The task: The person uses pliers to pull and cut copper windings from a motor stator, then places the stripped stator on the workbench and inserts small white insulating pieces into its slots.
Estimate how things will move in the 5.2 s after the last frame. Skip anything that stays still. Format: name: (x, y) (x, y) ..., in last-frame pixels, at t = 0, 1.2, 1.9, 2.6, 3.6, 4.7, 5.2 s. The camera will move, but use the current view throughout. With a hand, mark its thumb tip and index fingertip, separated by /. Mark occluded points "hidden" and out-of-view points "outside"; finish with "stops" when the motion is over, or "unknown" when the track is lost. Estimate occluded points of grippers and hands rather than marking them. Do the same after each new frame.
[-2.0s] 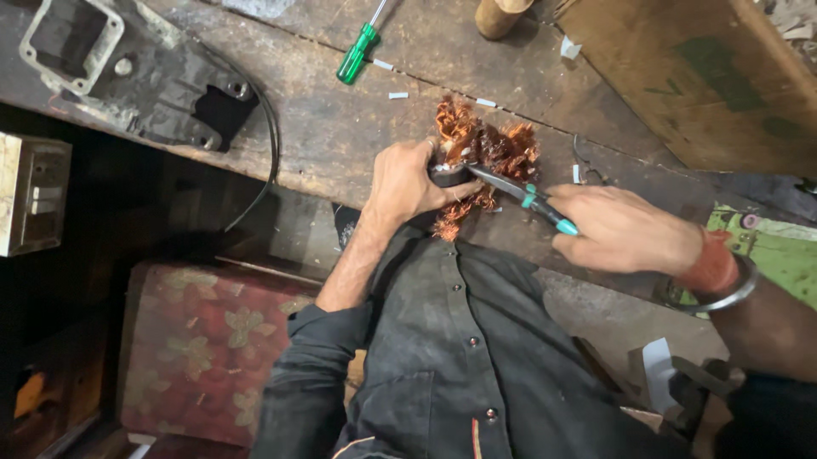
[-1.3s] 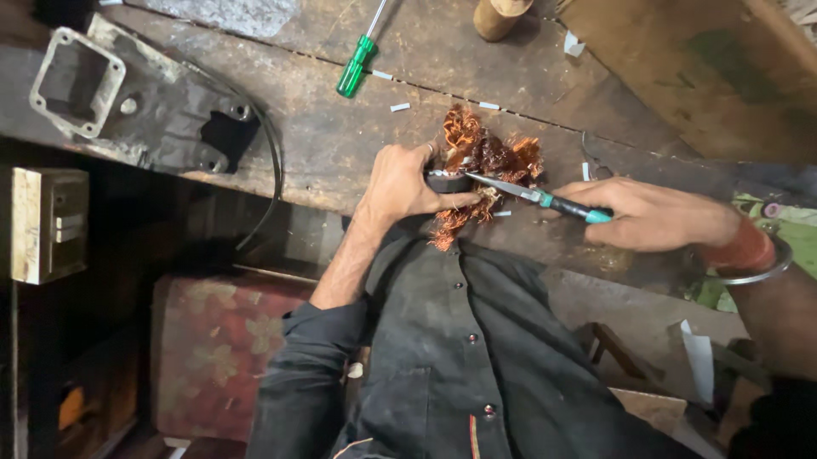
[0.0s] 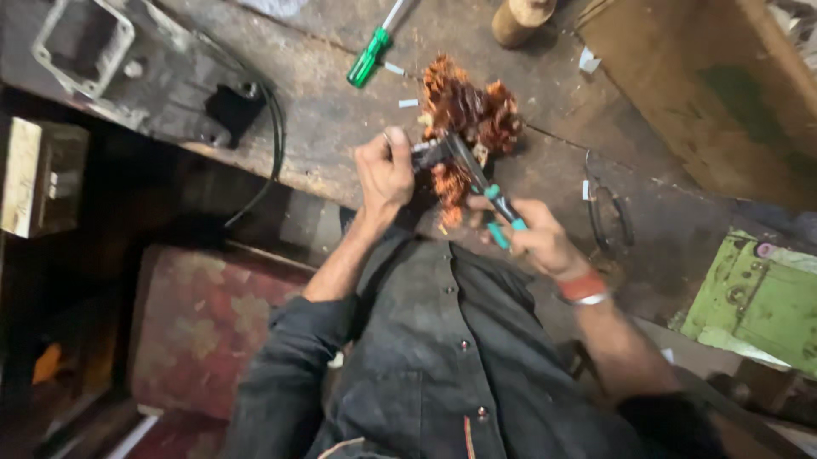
teal-handled long-nose pliers: (488, 194) (459, 196) (499, 177) (460, 148) (516, 194) (471, 176) (467, 163)
ring-shaped motor stator: (426, 153) (417, 154) (422, 158) (422, 142) (412, 166) (419, 144) (405, 148)
tangled bundle of copper windings: (466, 125) (453, 133) (473, 128) (438, 109) (466, 151) (449, 131) (443, 123)
left hand: (399, 131)/(402, 155) (388, 139)/(393, 159) (435, 173)/(417, 156) (430, 149)/(420, 150) (444, 189)/(408, 170) (389, 133)/(390, 156) (437, 165)/(412, 153)
right hand: (512, 249)/(474, 208) (492, 260)/(472, 236) (533, 227)/(519, 214) (511, 199)/(492, 176) (557, 241)/(531, 207) (494, 228)/(473, 201) (496, 209)/(464, 193)

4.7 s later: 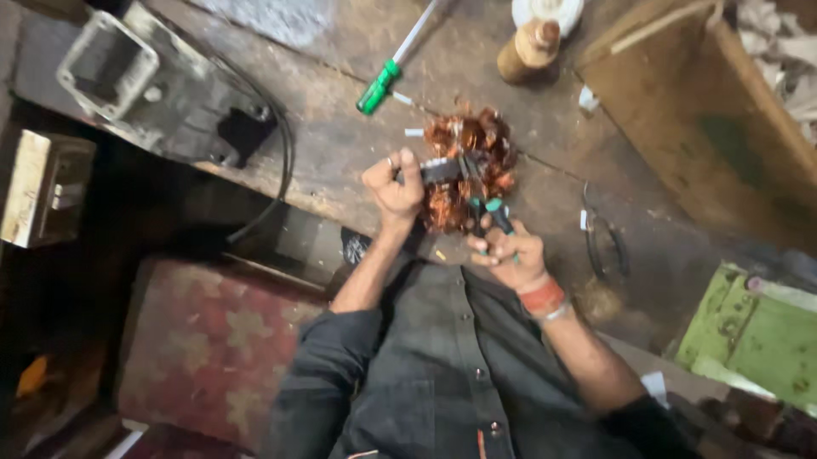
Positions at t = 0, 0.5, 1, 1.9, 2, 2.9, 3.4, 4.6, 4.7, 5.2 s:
teal-handled long-nose pliers: (485, 204) (486, 192) (536, 214) (529, 209) (522, 204) (515, 206) (531, 226) (482, 216) (479, 209) (521, 216)
ring-shaped motor stator: (438, 171) (425, 174) (450, 192) (444, 186) (443, 186) (437, 184) (446, 186) (429, 189) (428, 181) (450, 192)
tangled bundle of copper windings: (466, 159) (465, 153) (492, 183) (493, 187) (485, 181) (479, 171) (482, 180) (462, 182) (460, 173) (496, 183)
left hand: (410, 159)/(408, 180) (456, 193)/(431, 179) (479, 215)/(453, 188) (464, 193)/(438, 192) (441, 170)/(423, 187) (457, 199)/(430, 191) (457, 205)/(440, 191) (386, 169)/(403, 194) (387, 171)/(404, 192) (456, 205)/(444, 210)
right hand: (506, 255)/(485, 228) (513, 238)/(480, 221) (571, 254)/(554, 227) (565, 241)/(543, 235) (556, 241)/(529, 232) (537, 246)/(512, 233) (558, 268)/(529, 238) (514, 266)/(507, 246) (509, 270)/(501, 248) (552, 266)/(529, 258)

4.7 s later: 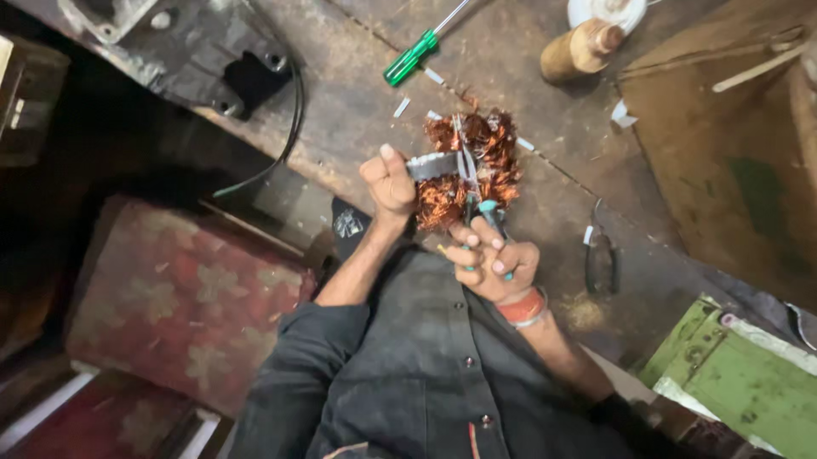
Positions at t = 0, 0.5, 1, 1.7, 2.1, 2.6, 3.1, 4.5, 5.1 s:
teal-handled long-nose pliers: (480, 205) (521, 221) (521, 230) (626, 216) (580, 230) (577, 306) (627, 307) (615, 263) (615, 263)
ring-shaped motor stator: (431, 166) (454, 182) (448, 188) (396, 155) (414, 161) (423, 179) (434, 174) (421, 160) (425, 160)
tangled bundle of copper windings: (470, 164) (504, 182) (500, 192) (587, 128) (607, 198) (596, 219) (610, 212) (610, 185) (610, 185)
small white insulating strip: (495, 249) (495, 249) (495, 249) (495, 249) (495, 249) (495, 249) (495, 249) (497, 231) (494, 209)
left hand: (390, 148)/(403, 173) (458, 197)/(444, 201) (446, 196)/(434, 199) (346, 134)/(374, 154) (365, 130)/(388, 160) (402, 138)/(408, 167) (429, 156)/(408, 132) (370, 138)/(365, 124) (440, 199)/(434, 172)
right hand: (500, 273)/(496, 249) (542, 276)/(521, 264) (552, 264)/(545, 257) (614, 277)/(614, 257) (563, 268)/(555, 231) (575, 366)/(547, 310) (604, 332)/(611, 315) (500, 239)/(504, 224) (493, 213)/(495, 201)

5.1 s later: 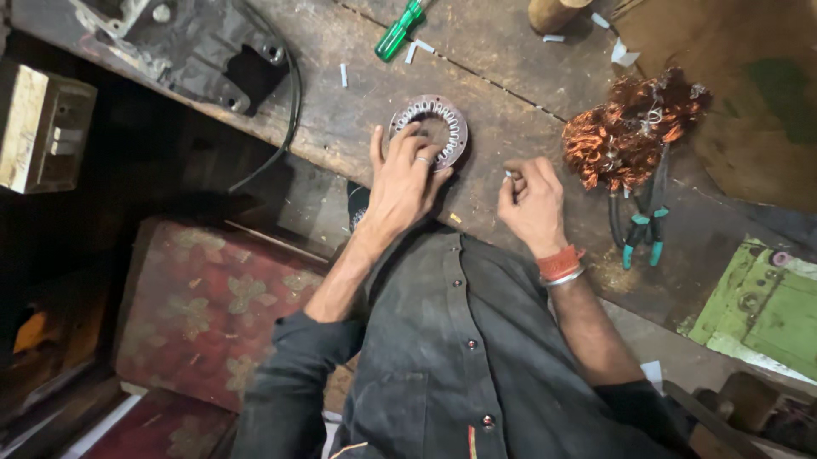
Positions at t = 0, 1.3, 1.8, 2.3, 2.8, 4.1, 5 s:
ring-shaped motor stator: (429, 133) (420, 177) (424, 177) (418, 187) (422, 185) (431, 172) (441, 171)
small bunch of white insulating pieces: hidden hidden (455, 162) (460, 172) (465, 183) stops
left hand: (450, 171)/(439, 144) (393, 152)/(408, 149) (389, 154)/(406, 164) (390, 161)/(411, 173) (393, 161)/(408, 160) (400, 161)/(401, 145) (414, 167)/(407, 149)
right hand: (509, 179)/(509, 166) (426, 170)/(430, 148) (461, 165)/(461, 155) (420, 178)/(416, 159) (430, 171)/(432, 160) (428, 177)/(427, 165) (437, 172)/(441, 166)

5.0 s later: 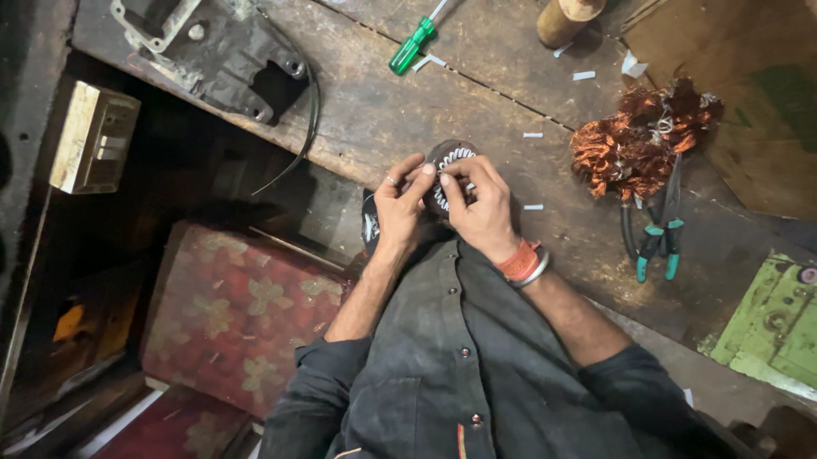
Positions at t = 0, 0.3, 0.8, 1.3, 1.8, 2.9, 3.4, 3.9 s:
ring-shaped motor stator: (453, 176) (456, 166) (452, 164) (459, 171) (467, 169) (456, 159) (464, 161) (462, 163)
small bunch of white insulating pieces: (470, 187) (500, 168) (487, 177) (492, 183) (518, 186) hidden hidden hidden
left hand: (427, 172)/(421, 155) (432, 173)/(429, 152) (423, 165)/(433, 161) (443, 169)/(445, 160) (447, 158)/(448, 156) (428, 145)/(441, 148) (446, 151)/(453, 156) (448, 151)/(452, 158)
right hand: (448, 176)/(452, 170) (517, 151)/(507, 154) (462, 172)/(455, 163) (463, 170)/(466, 166) (491, 172)/(499, 169) (489, 158)/(483, 168) (470, 168)/(471, 158) (468, 174)/(471, 164)

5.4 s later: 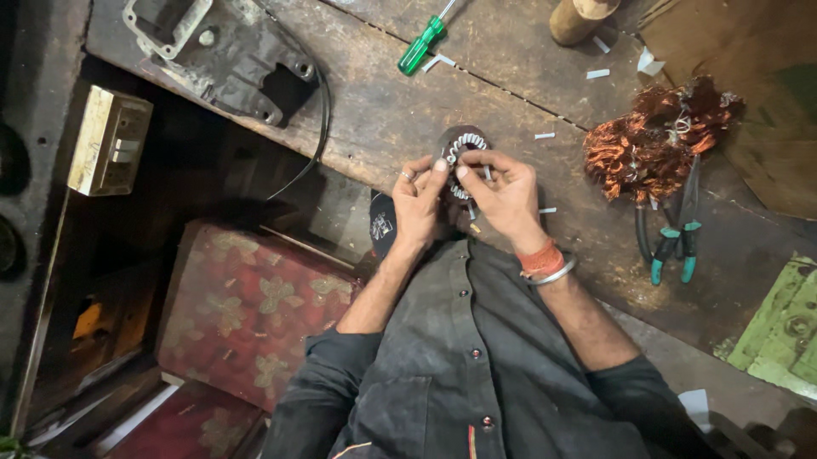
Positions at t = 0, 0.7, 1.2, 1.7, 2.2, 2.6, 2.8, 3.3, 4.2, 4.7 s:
ring-shaped motor stator: (465, 161) (470, 166) (457, 184) (460, 188) (464, 172) (472, 180) (476, 180) (469, 172) (470, 177) (459, 167)
small bunch of white insulating pieces: (486, 172) (494, 165) (489, 182) (492, 187) (534, 174) (501, 191) (508, 190) (552, 180) (505, 190) (528, 185)
left hand: (438, 167)/(436, 158) (443, 167)/(450, 156) (425, 158)/(447, 170) (438, 167)/(449, 169) (431, 169)/(447, 149) (450, 180)/(452, 165) (459, 182)/(457, 167) (443, 179)/(453, 159) (452, 178)/(450, 161) (425, 166)/(438, 153)
right hand: (463, 171)/(462, 158) (506, 158)/(502, 156) (468, 179)/(463, 172) (459, 178)/(463, 172) (553, 159)/(548, 156) (471, 181)/(473, 173) (475, 175)/(476, 170) (572, 162)/(558, 162) (470, 173)/(472, 164) (549, 176)/(526, 164)

